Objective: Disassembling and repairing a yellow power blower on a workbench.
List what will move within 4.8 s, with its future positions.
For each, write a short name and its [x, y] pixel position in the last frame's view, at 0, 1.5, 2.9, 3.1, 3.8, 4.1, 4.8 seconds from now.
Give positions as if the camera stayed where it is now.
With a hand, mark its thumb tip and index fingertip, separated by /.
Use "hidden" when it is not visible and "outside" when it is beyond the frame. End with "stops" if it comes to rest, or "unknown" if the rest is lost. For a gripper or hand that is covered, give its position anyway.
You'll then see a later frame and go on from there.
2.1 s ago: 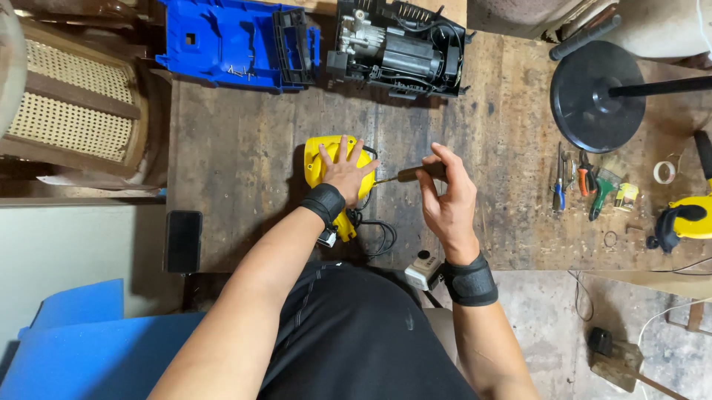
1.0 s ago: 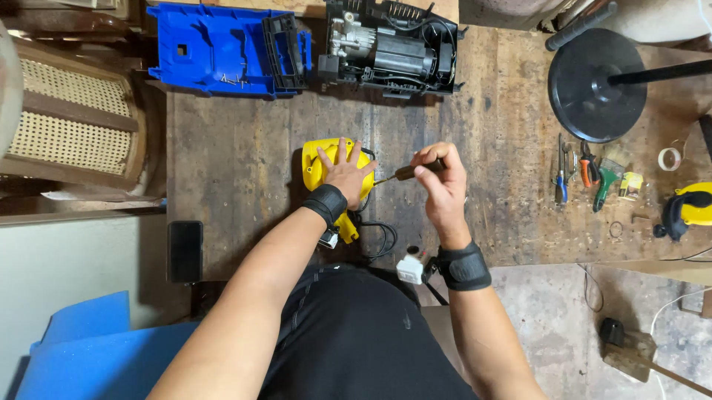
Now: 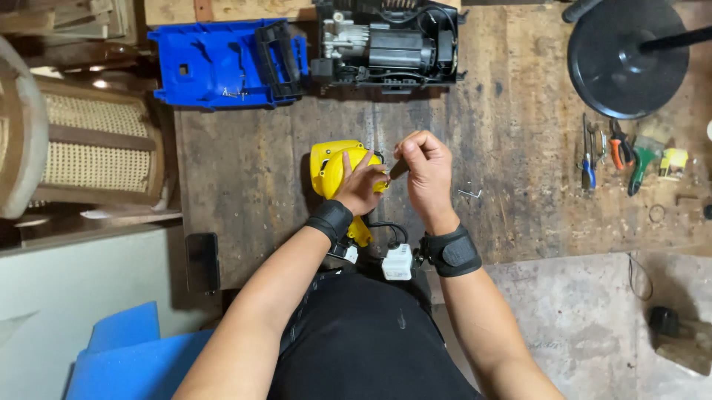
right hand: [409, 142]/[404, 152] [431, 145]/[420, 133] [435, 150]/[418, 142] [436, 146]/[421, 146] [429, 140]/[428, 134] [437, 144]/[424, 141] [420, 143]/[412, 146]

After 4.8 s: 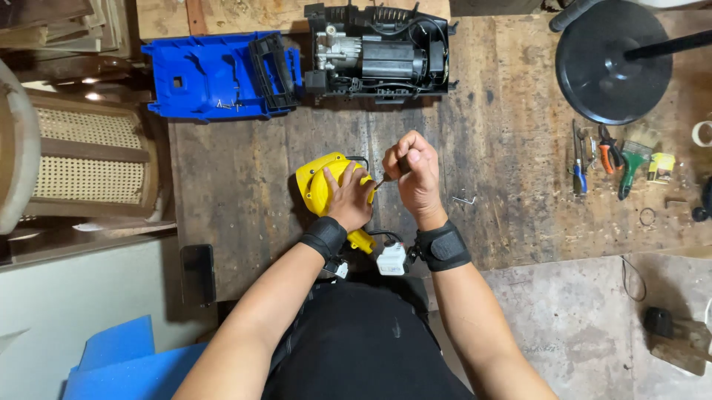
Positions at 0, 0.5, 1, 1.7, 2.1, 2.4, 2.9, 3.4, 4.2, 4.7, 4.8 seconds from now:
dark-handled screwdriver: [393, 172] [393, 178] [394, 172] [395, 177] [401, 178] [403, 180] [396, 174] [400, 178] [382, 186] [380, 189] [376, 190]
left hand: [368, 204]/[377, 186] [375, 192]/[372, 194] [372, 197]/[374, 192] [368, 203]/[372, 188] [367, 196]/[368, 188] [366, 197]/[370, 187] [370, 203]/[373, 192] [376, 193]/[372, 192] [375, 204]/[366, 201] stops
right hand: [412, 152]/[404, 155] [406, 162]/[399, 163] [407, 149]/[386, 152] [403, 156]/[389, 162] [408, 158]/[398, 152] [413, 155]/[400, 162] [407, 154]/[398, 177] [410, 149]/[404, 169] [379, 169]/[379, 183] [385, 167]/[383, 181] [385, 168]/[382, 179]

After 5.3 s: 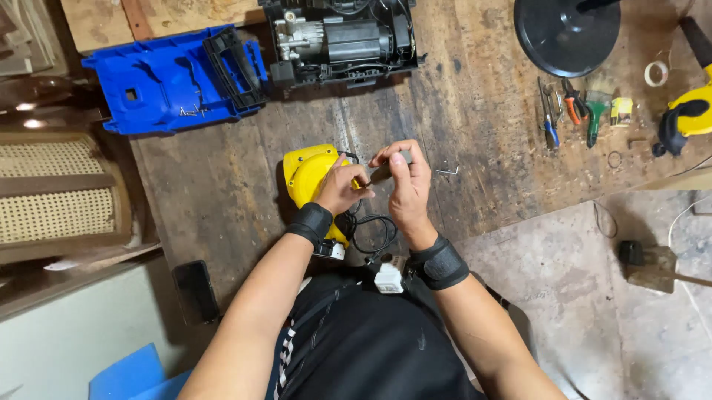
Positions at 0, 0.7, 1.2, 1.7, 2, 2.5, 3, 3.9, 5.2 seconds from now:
yellow power blower without nozzle: [317, 183] [318, 181] [318, 184] [320, 185] [318, 188] [318, 190] [316, 193] [319, 200] [323, 203]
dark-handled screwdriver: [382, 173] [388, 173] [381, 176] [403, 184] [413, 194] [420, 199] [430, 200] [380, 199] hidden
left hand: [371, 194]/[363, 185] [372, 193]/[362, 186] [371, 195]/[358, 189] [357, 199]/[365, 187] [362, 196]/[360, 191] [360, 192]/[368, 184] [369, 189]/[363, 185] [351, 199]/[355, 187] [367, 215]/[357, 209]
right hand: [394, 154]/[388, 155] [399, 154]/[396, 155] [392, 159]/[389, 154] [413, 165]/[408, 170] [429, 171]/[425, 179] [437, 175]/[432, 183] [444, 175]/[439, 183] [351, 197]/[358, 198] [391, 209]/[396, 207]

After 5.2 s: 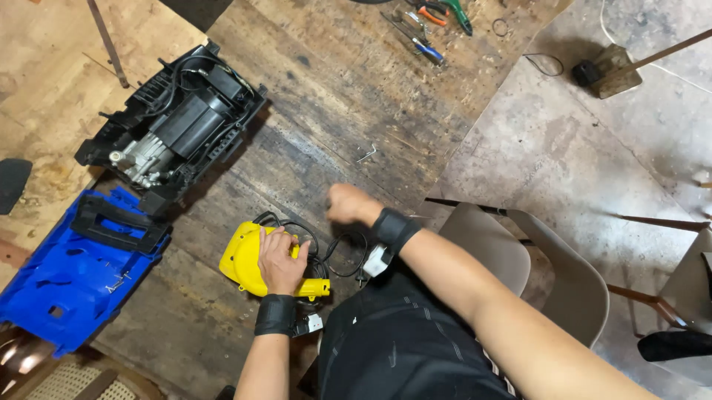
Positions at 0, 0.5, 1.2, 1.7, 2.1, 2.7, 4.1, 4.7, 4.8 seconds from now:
yellow power blower without nozzle: [261, 262] [261, 270] [246, 284] [251, 283] [260, 262] stops
dark-handled screwdriver: hidden hidden [358, 158] [382, 162] [314, 236] [307, 283] [287, 296] [284, 281] [281, 282]
left hand: [307, 242]/[294, 244] [300, 250]/[293, 252] [274, 256]/[208, 297] [282, 299]/[240, 255] [281, 262]/[280, 235] [293, 261]/[287, 234] [293, 257]/[286, 239] stops
right hand: [331, 215]/[335, 208] [377, 163]/[376, 156] [352, 162]/[356, 158] [365, 166]/[365, 167] [309, 237]/[313, 221] [300, 283]/[306, 265] [276, 310]/[276, 289] [280, 280]/[267, 266] [278, 282]/[260, 274]

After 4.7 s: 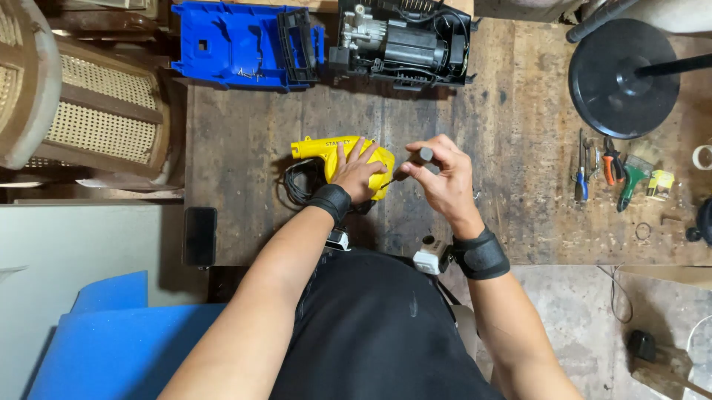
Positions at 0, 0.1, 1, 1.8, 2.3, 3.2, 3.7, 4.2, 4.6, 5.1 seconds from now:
right hand: [404, 167]/[410, 150] [402, 166]/[404, 147] [428, 147]/[437, 131] [421, 156]/[426, 144] [420, 157]/[414, 139] [427, 142]/[421, 136] [421, 144]/[403, 143] [413, 148]/[413, 134] [431, 127]/[402, 138] [428, 133]/[408, 139]

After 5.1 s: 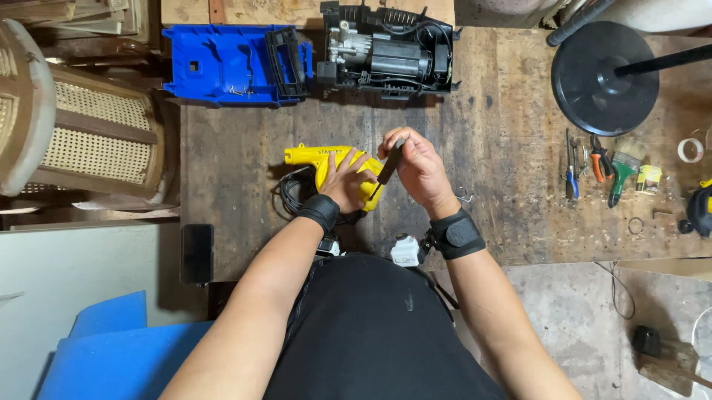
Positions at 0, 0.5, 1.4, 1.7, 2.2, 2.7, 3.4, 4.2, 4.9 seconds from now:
left hand: [360, 206]/[374, 183] [359, 206]/[375, 184] [359, 205]/[372, 183] [360, 206]/[372, 185] [359, 203]/[372, 182] [358, 205]/[371, 184] [359, 207]/[372, 185] [368, 197]/[371, 194] [372, 193]/[375, 188]
right hand: [411, 140]/[392, 146] [419, 133]/[391, 152] [407, 151]/[393, 148] [408, 142]/[384, 153] [409, 145]/[395, 145] [410, 154]/[381, 152] [408, 135]/[387, 154] [404, 138]/[393, 171] [400, 153]/[416, 150]

